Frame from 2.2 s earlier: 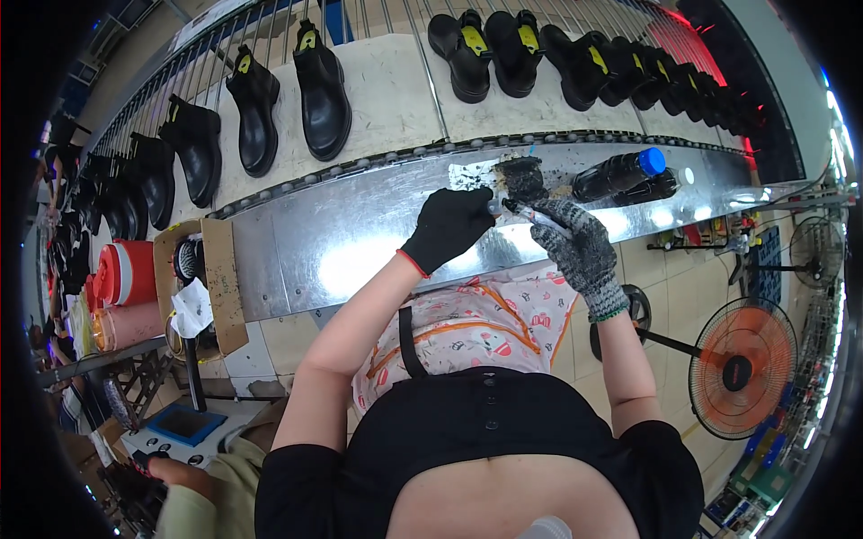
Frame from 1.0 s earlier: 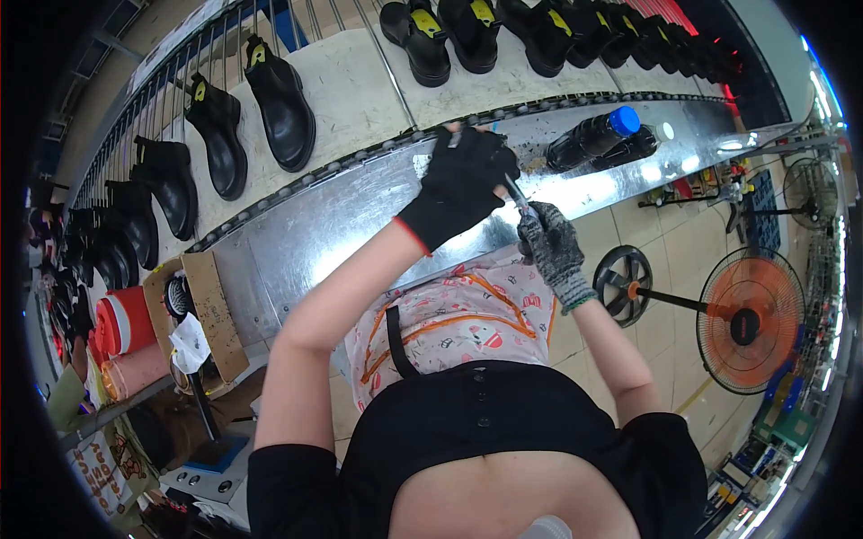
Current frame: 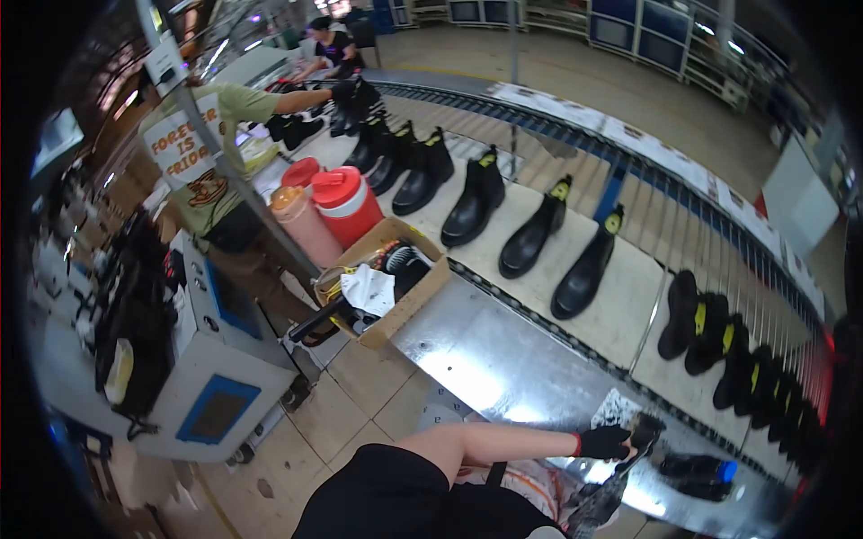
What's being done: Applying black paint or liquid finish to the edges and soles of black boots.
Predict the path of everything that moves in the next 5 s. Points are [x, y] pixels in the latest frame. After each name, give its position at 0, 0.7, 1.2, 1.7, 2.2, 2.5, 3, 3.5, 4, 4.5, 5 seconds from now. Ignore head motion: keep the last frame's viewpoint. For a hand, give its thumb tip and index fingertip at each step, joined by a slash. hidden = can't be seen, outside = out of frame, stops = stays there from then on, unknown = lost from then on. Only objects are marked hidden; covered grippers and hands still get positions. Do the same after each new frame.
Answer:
black and white paint marker: [622, 469] [620, 464] [609, 472] [600, 469] [604, 461] [611, 460] [615, 454] [614, 467] [628, 470] [614, 470] [607, 472]
black ankle boot with yellow insole: [587, 269] [587, 269] [591, 253] [586, 276] [549, 368] [573, 388] [573, 388] [573, 388] [573, 388] [537, 376] [542, 373]
left hand: [629, 450]/[624, 452] [591, 312]/[573, 280] [596, 275]/[574, 253] [589, 269]/[564, 249] [539, 380]/[537, 352] [576, 375]/[575, 331] outside [573, 493]/[575, 481] [562, 375]/[561, 371] [602, 305]/[598, 325] [582, 299]/[578, 333]
right hand: [602, 492]/[604, 486] [609, 459]/[612, 458] [594, 470]/[596, 466] [590, 461]/[595, 459] [589, 457]/[594, 454] [595, 455]/[597, 453] [599, 452]/[599, 451] [595, 470]/[596, 472] [618, 473]/[628, 478] [609, 473]/[619, 463] [607, 472]/[614, 460]

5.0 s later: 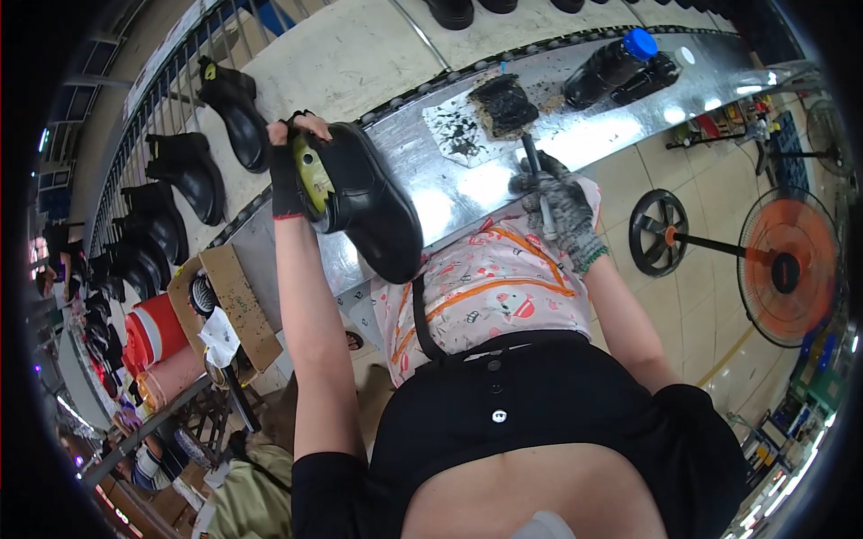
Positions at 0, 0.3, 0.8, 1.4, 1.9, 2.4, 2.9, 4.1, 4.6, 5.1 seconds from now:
black and white paint marker: [538, 178] [547, 179] [562, 174] [564, 165] [564, 155] [545, 173] [563, 148] [565, 161] [561, 172] [555, 134]
black ankle boot with yellow insole: [357, 195] [337, 180] [347, 197] [364, 208] [354, 193] [375, 205] [351, 193] [379, 142] [366, 153] [362, 167]
left hand: [271, 125]/[322, 138] [216, 236]/[292, 176] [258, 237]/[312, 189] [299, 223]/[344, 168] [260, 202]/[319, 159] [315, 239]/[363, 180] [260, 222]/[322, 168] [274, 76]/[317, 76] [272, 84]/[307, 93] [245, 286]/[329, 204]
right hand: [537, 179]/[530, 161] [553, 174]/[540, 172] [549, 195]/[540, 159] [573, 173]/[560, 159] [596, 165]/[572, 159] [583, 203]/[548, 204] [595, 164]/[569, 171] [573, 153]/[564, 145] [570, 177]/[567, 155] [584, 212]/[562, 119]

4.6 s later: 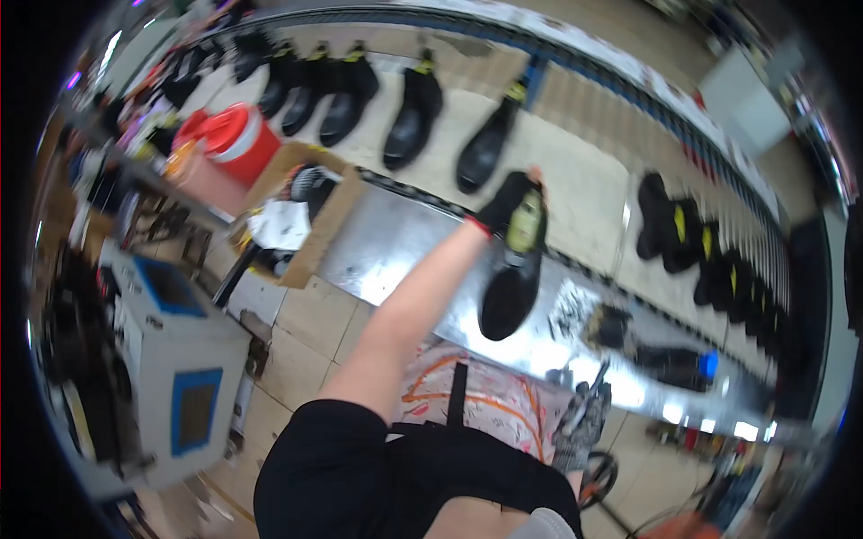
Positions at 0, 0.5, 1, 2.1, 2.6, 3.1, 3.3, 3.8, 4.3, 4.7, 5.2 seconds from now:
black and white paint marker: [593, 391] [636, 377] [625, 344] [630, 340] [613, 321] [554, 294] [552, 295] [554, 319] [551, 333] [551, 338] [568, 336]
black ankle boot with yellow insole: [515, 263] [568, 302] [570, 305] hidden [546, 279] [486, 241] [475, 240] [464, 238] [461, 232] [476, 235] [492, 240]
left hand: [538, 165]/[542, 196] [483, 296]/[532, 300] [480, 302]/[534, 303] unknown
right hand: [597, 399]/[606, 384] [614, 426]/[643, 372] [630, 397]/[629, 351] [646, 384]/[636, 348] [635, 384]/[608, 327] [567, 316]/[552, 294] [574, 306]/[545, 298] [579, 323]/[549, 316] [564, 340]/[546, 329] [588, 338]/[553, 332] [616, 339]/[578, 326]

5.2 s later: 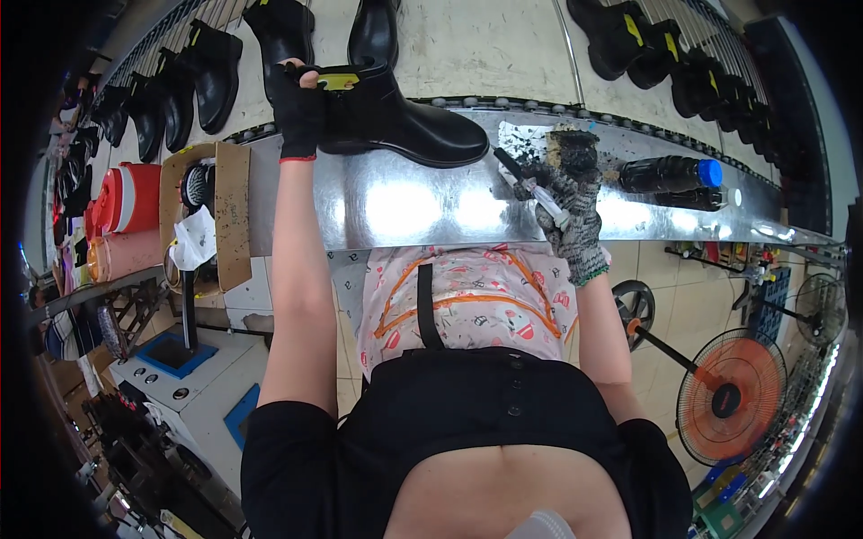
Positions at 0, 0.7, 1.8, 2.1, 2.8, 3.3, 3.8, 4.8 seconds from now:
black and white paint marker: [530, 185] [530, 165] [506, 210] [517, 219] [538, 263] [548, 268] [570, 218] [564, 196]
black ankle boot with yellow insole: [391, 121] [429, 156] [438, 169] [441, 170] [447, 160] [443, 156] [442, 144] [487, 82]
left hand: [315, 67]/[300, 65] [404, 168]/[346, 157] [413, 238]/[397, 215] [419, 238]/[403, 216] [436, 212]/[418, 198] [411, 197]/[418, 188] [403, 174]/[421, 173] [449, 95]/[450, 100]
right hand: [588, 170]/[538, 170] [567, 151]/[530, 155] [515, 221]/[503, 199] [570, 215]/[518, 203] [547, 298]/[539, 266] [583, 296]/[557, 259] [557, 223]/[572, 205] [550, 212]/[552, 204]

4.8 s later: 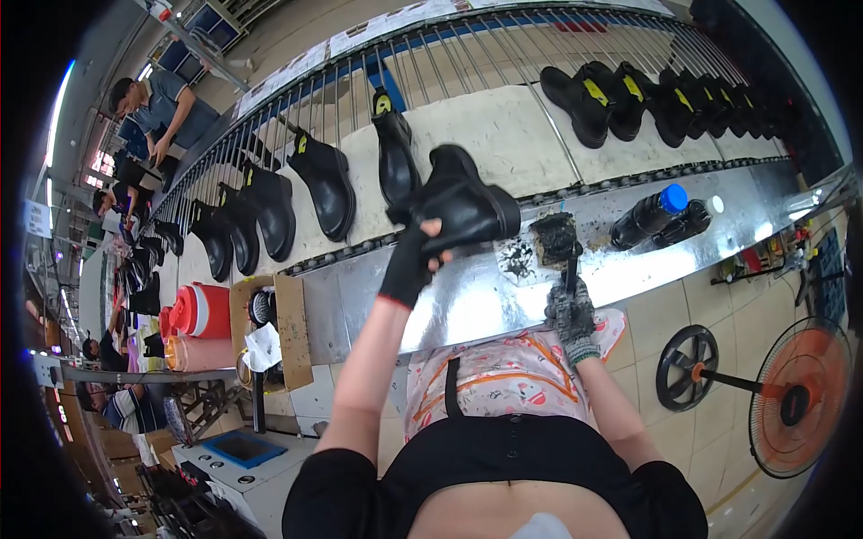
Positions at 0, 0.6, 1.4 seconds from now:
black and white paint marker: [572, 272] [572, 291] [584, 285]
black ankle boot with yellow insole: [458, 202] [471, 115] [467, 124]
left hand: [439, 219]/[444, 221] [491, 156]/[467, 131] [380, 252]/[359, 244]

